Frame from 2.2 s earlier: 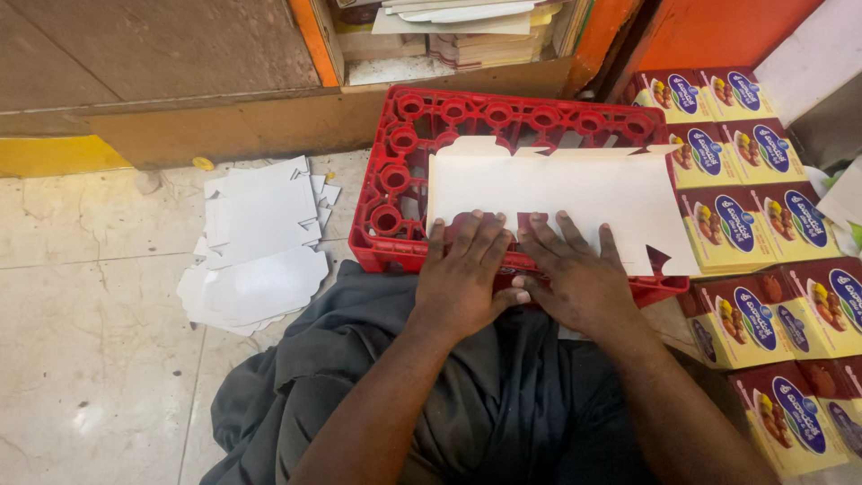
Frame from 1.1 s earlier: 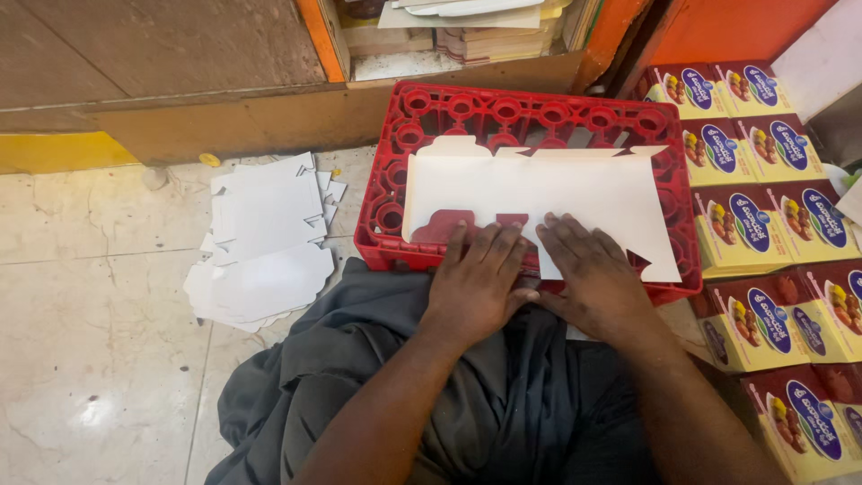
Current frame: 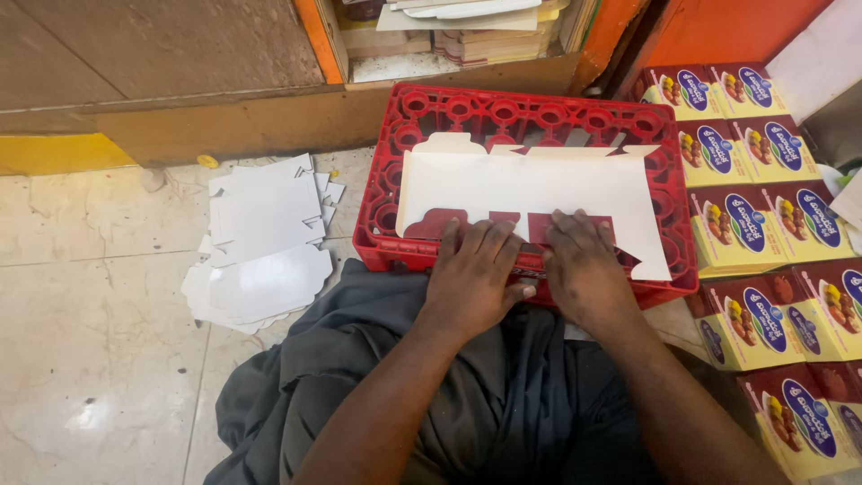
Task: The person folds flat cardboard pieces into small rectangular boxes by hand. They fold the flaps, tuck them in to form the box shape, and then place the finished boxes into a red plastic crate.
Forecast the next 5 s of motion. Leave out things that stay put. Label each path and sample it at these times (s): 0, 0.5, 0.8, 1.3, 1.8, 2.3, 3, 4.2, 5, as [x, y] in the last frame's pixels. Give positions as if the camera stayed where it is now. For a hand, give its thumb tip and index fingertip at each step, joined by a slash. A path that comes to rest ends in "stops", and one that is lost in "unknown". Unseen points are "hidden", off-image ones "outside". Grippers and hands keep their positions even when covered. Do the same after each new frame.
maroon and yellow folding cardboard box: [531, 194] [526, 196] [522, 193] [480, 198] [462, 196] [460, 193] [458, 200] [462, 239] [591, 153]
left hand: [530, 295]/[515, 238] [526, 289]/[511, 236] [521, 284]/[509, 238] [548, 301]/[536, 246] [544, 296]/[526, 243] [544, 298]/[524, 244] [514, 274]/[521, 266] [430, 224]/[377, 201] [532, 223]/[518, 136]
right hand: [548, 258]/[550, 229] [530, 286]/[534, 230] [576, 283]/[581, 231] [553, 298]/[559, 234] [576, 273]/[574, 259] [561, 251]/[561, 239] [531, 277]/[550, 269] [445, 409]/[452, 380] [541, 202]/[611, 121]

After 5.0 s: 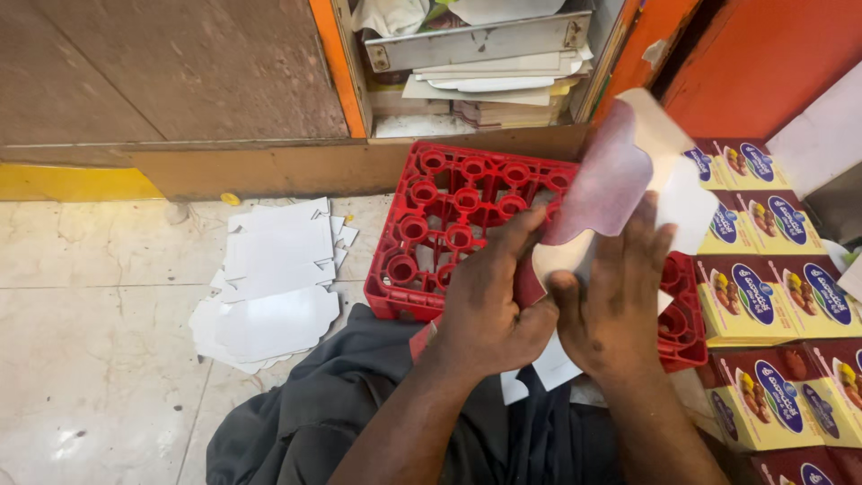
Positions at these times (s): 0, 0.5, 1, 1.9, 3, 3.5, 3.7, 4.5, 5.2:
maroon and yellow folding cardboard box: [599, 229] [560, 284] [572, 284] [563, 273] [613, 257] [572, 250] [535, 233] [630, 256] [546, 209]
left hand: [542, 289]/[532, 212] [573, 310]/[542, 226] [509, 289]/[509, 253] [529, 286]/[518, 253] [544, 282]/[555, 284] [552, 298]/[561, 292] [555, 301]/[554, 286] [545, 221]/[503, 161] [568, 269]/[562, 235]
right hand: [551, 268]/[618, 202] [587, 267]/[605, 273] [664, 231]/[654, 245] [620, 271]/[625, 266] [693, 236]/[691, 237] [617, 296]/[595, 294] [573, 328]/[561, 308] [653, 298]/[649, 240] [650, 283]/[633, 264]

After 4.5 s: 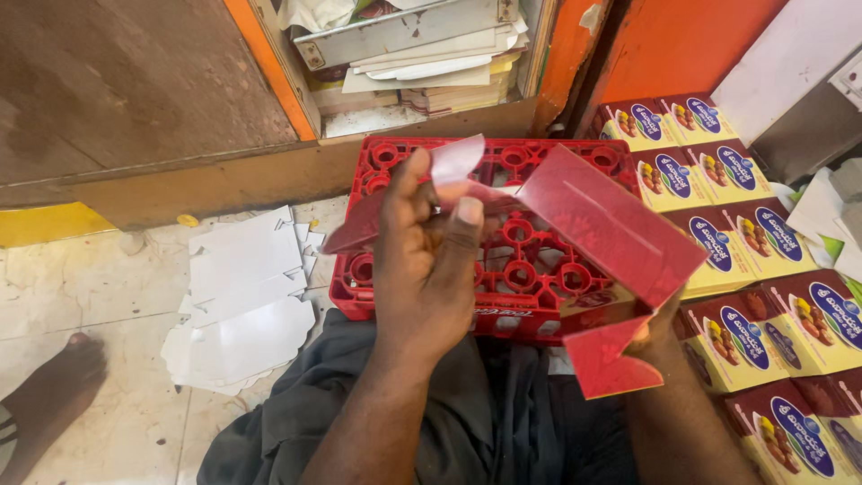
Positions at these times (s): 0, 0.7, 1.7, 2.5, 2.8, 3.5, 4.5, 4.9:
maroon and yellow folding cardboard box: [566, 229] [484, 193] [495, 195] [499, 247] [491, 247] [481, 298] [511, 326] [511, 305]
left hand: [472, 207]/[428, 151] [509, 250]/[497, 218] [520, 269]/[521, 242] [546, 341]/[516, 309] [546, 302]/[525, 258] [461, 248]/[456, 249] [497, 271]/[495, 260] [522, 279]/[516, 235]
right hand: [595, 267]/[589, 209] [597, 251]/[580, 234] [578, 251]/[583, 245] [580, 229]/[596, 181] [558, 253]/[565, 197] [543, 259]/[535, 242] [551, 263]/[538, 255] [547, 255]/[535, 242]

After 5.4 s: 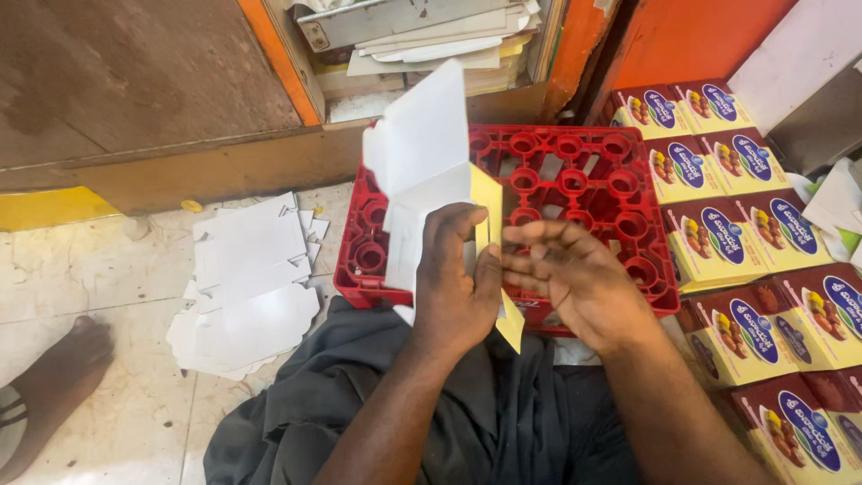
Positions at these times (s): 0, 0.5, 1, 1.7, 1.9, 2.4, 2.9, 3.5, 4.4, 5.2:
maroon and yellow folding cardboard box: [438, 202] [533, 166] [558, 158] [584, 146] [584, 138] [603, 125] [573, 174] [534, 207] [459, 180] [457, 177]
left hand: [488, 250]/[478, 212] [560, 298]/[526, 213] [506, 244]/[504, 235] [499, 255]/[498, 213] [505, 255]/[502, 213] [537, 267]/[517, 218] [440, 214]/[449, 200] [523, 277]/[517, 239] [491, 240]/[468, 220] [490, 239]/[456, 209]
right hand: [538, 253]/[521, 226] [572, 218]/[578, 185] [581, 209]/[580, 194] [546, 235]/[588, 200] [545, 236]/[592, 198] [572, 223]/[618, 169] [646, 211]/[636, 181] [650, 197]/[626, 179] [531, 237]/[542, 237] [529, 242]/[574, 200]

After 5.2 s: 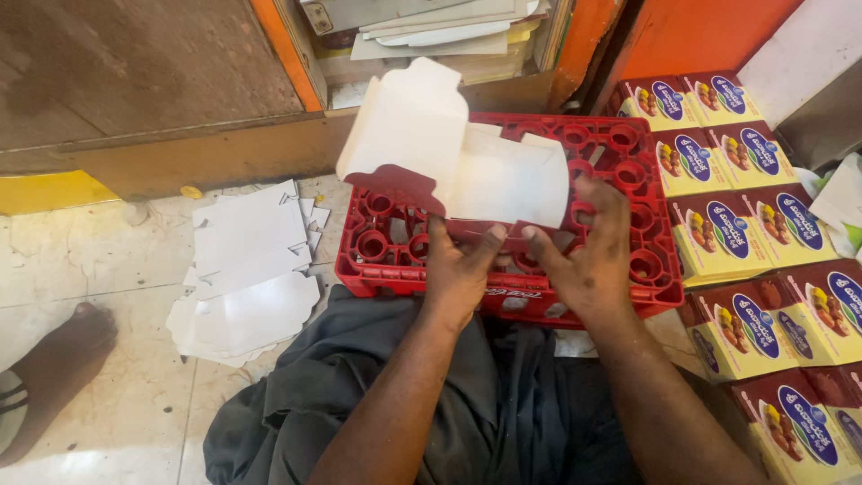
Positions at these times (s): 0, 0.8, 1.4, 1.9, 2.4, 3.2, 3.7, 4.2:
maroon and yellow folding cardboard box: [465, 164] [471, 173] [521, 165] [525, 163] [527, 158] [539, 211] [533, 211] [529, 207]
left hand: [497, 229]/[462, 197] [419, 200]/[400, 205] [508, 235]/[500, 182] [508, 235]/[502, 183] [511, 236]/[506, 191] [517, 238]/[505, 209] [520, 242]/[514, 220] [523, 249]/[515, 241]
right hand: [537, 232]/[585, 189] [530, 237]/[580, 180] [543, 234]/[590, 173] [552, 233]/[596, 167] [555, 233]/[602, 160] [595, 199]/[608, 191] [587, 208]/[578, 182] [580, 219]/[571, 193]

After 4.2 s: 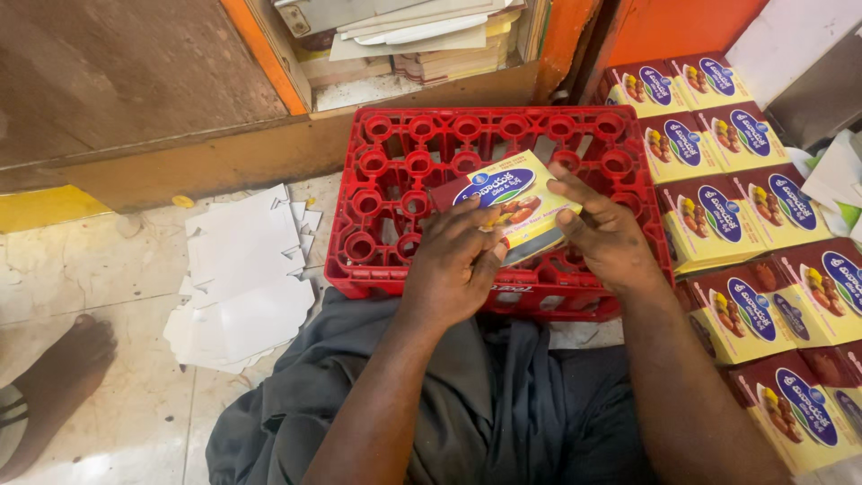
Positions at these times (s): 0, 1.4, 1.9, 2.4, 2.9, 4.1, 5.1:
maroon and yellow folding cardboard box: [509, 206] [470, 227] [476, 228] [525, 181] [520, 182] [500, 199] [501, 194]
left hand: [503, 248]/[495, 241] [460, 221]/[428, 174] [475, 229]/[433, 177] [499, 247]/[489, 208] [495, 237]/[484, 218] [481, 233]/[465, 227] [479, 242]/[460, 210]
right hand: [561, 215]/[552, 189] [493, 292]/[487, 244] [487, 301]/[501, 225] [547, 226]/[581, 162] [574, 201]/[564, 176] [546, 229]/[547, 189] [547, 228]/[545, 191]

